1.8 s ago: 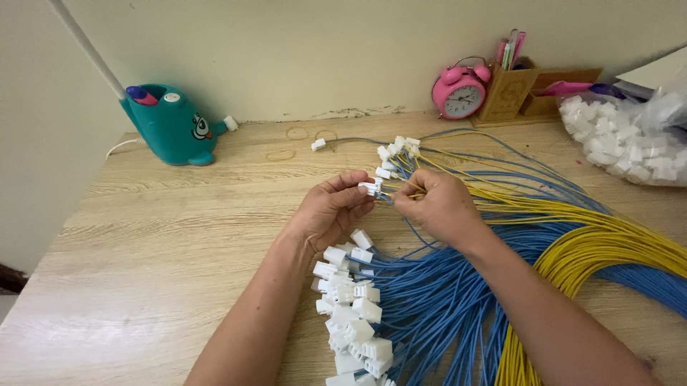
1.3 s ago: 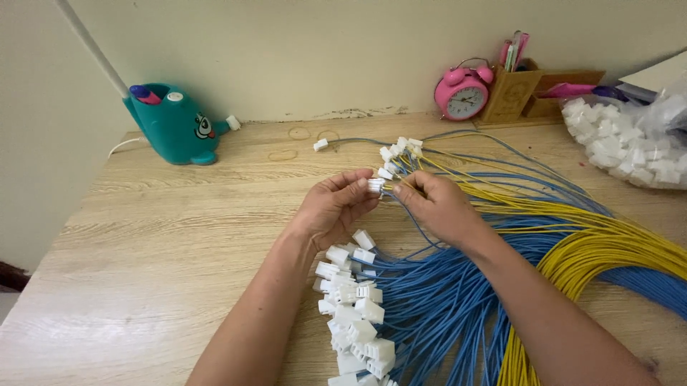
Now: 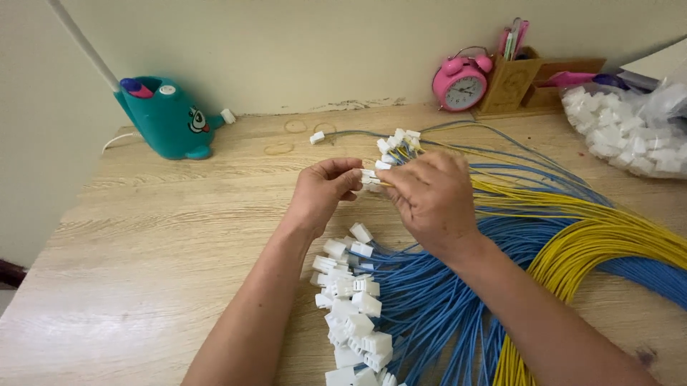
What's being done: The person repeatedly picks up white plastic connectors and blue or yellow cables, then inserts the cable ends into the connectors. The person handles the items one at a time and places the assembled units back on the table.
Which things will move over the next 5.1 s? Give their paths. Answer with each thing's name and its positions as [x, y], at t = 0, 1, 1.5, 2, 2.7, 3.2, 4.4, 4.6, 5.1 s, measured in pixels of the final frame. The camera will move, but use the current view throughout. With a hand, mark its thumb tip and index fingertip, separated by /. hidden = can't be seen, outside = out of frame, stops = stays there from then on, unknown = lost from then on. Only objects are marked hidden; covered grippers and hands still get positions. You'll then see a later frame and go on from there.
white connector with blue cable: [361, 233] [361, 237] [361, 239] [363, 218] [366, 193] [367, 187] [367, 184] stops
left hand: [361, 174]/[358, 164] [381, 239]/[375, 229] [384, 214]/[374, 232] [378, 245]/[369, 240] [368, 175]/[367, 181] [368, 183]/[364, 178] [360, 185]/[362, 175] stops
right hand: [385, 182]/[378, 170] [400, 179]/[398, 187] [397, 178]/[395, 188] [397, 182]/[394, 186] [392, 185]/[400, 181] [397, 181]/[399, 181] [400, 189]/[402, 191] [402, 185]/[401, 190] [400, 188]/[406, 192]

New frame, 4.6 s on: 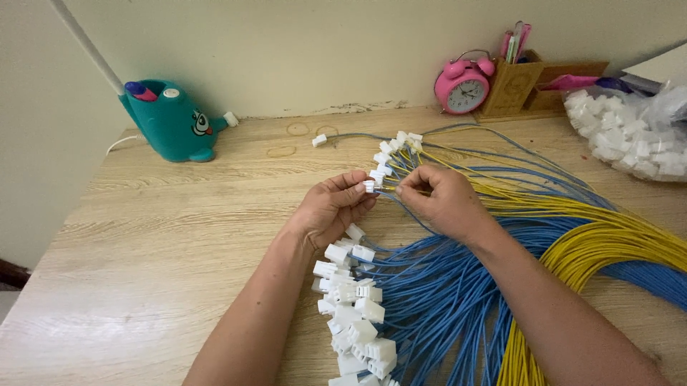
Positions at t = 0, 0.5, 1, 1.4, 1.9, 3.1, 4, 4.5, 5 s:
white connector with blue cable: [369, 187] [373, 185] [371, 186] [371, 186] [373, 189] [378, 188] [397, 180] stops
yellow cable: [392, 188] [394, 190] [389, 190] [389, 188] [390, 189] [393, 189] [412, 186] [416, 193] [416, 193]
left hand: [362, 189]/[363, 178] [366, 187]/[365, 176] [370, 189]/[369, 175] [372, 187]/[372, 176] [373, 190]/[373, 180] [378, 189]/[378, 176] [357, 239]/[371, 223] [360, 235]/[374, 230] [363, 243]/[375, 232]
right hand: [403, 188]/[403, 193] [402, 191]/[408, 195] [398, 195]/[400, 197] [399, 191]/[398, 194] [399, 191]/[396, 192] [397, 190]/[395, 190] [420, 190]/[425, 190] outside/[497, 385] outside

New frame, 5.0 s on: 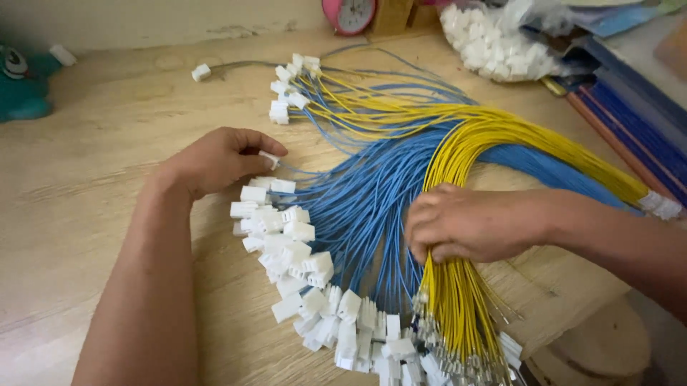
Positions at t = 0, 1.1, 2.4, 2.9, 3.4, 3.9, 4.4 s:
white connector with blue cable: [269, 160] [270, 149] hidden [266, 121] [266, 119] [266, 118] [269, 115]
small bunch of yellow cables: [434, 268] [310, 127] [298, 109] [301, 97] [302, 96] [304, 90] [305, 90]
left hand: [273, 173]/[283, 160] [277, 130]/[281, 136] [279, 119]/[279, 119] [266, 109]/[275, 107] [274, 115]/[277, 116] [266, 117]/[272, 106] [260, 111]/[268, 100]
right hand: [429, 266]/[427, 267] [301, 146]/[308, 141] [290, 123]/[295, 125] [298, 113]/[307, 123] [299, 110]/[309, 117] [298, 108]/[302, 112] [299, 101]/[307, 119]

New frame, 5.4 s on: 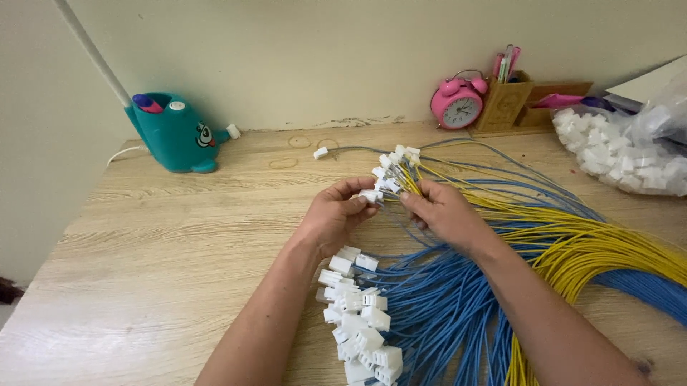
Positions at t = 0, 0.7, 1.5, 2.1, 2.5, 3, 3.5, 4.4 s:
white connector with blue cable: [370, 196] [371, 196] [375, 197] [383, 195] [384, 194] [375, 209] stops
left hand: [366, 202]/[373, 184] [366, 203]/[369, 180] [373, 202]/[373, 182] [379, 200]/[384, 184] [375, 198]/[382, 184] [371, 197]/[374, 185] [393, 195]/[392, 195] [379, 189]/[381, 198]

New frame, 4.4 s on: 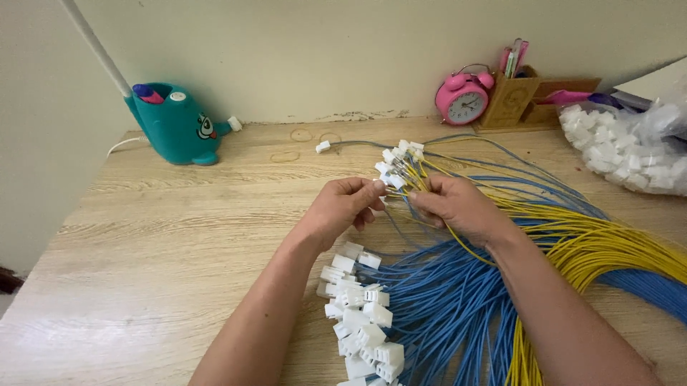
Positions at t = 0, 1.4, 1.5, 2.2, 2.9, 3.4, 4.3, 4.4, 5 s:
left hand: [383, 184]/[384, 193] [370, 248]/[363, 245] [369, 249]/[361, 247] [372, 249]/[374, 243] [372, 201]/[375, 188] [367, 198]/[373, 183] stops

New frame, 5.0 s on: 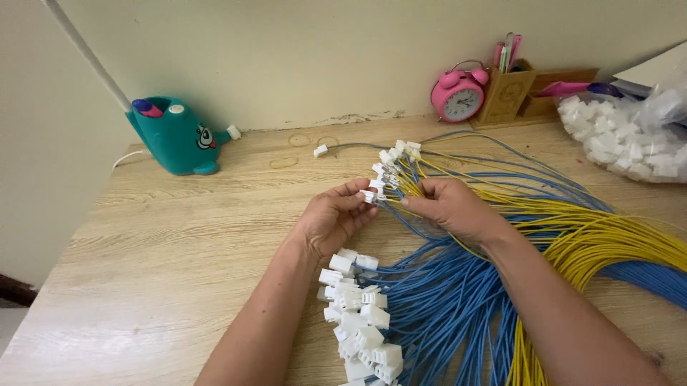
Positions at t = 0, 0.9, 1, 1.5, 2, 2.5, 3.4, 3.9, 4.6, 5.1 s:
white connector with blue cable: [368, 196] [375, 195] [375, 196] [374, 195] [374, 194] [374, 197] [377, 194] [381, 197] [388, 198] [383, 209]
left hand: [362, 196]/[368, 183] [367, 194]/[373, 183] [369, 194]/[373, 182] [374, 194]/[375, 182] [369, 194]/[372, 183] [369, 197]/[374, 185] [372, 192]/[375, 181] [379, 194]/[381, 184] [385, 195]/[386, 187] [378, 205]/[379, 196]
right hand: [401, 202]/[413, 209] [400, 204]/[409, 204] [398, 203]/[411, 205] [401, 203]/[408, 206] [402, 197]/[408, 201] [403, 197]/[410, 202] [400, 196]/[411, 205] [400, 202]/[407, 208] [397, 197]/[402, 206] [403, 187]/[414, 205]

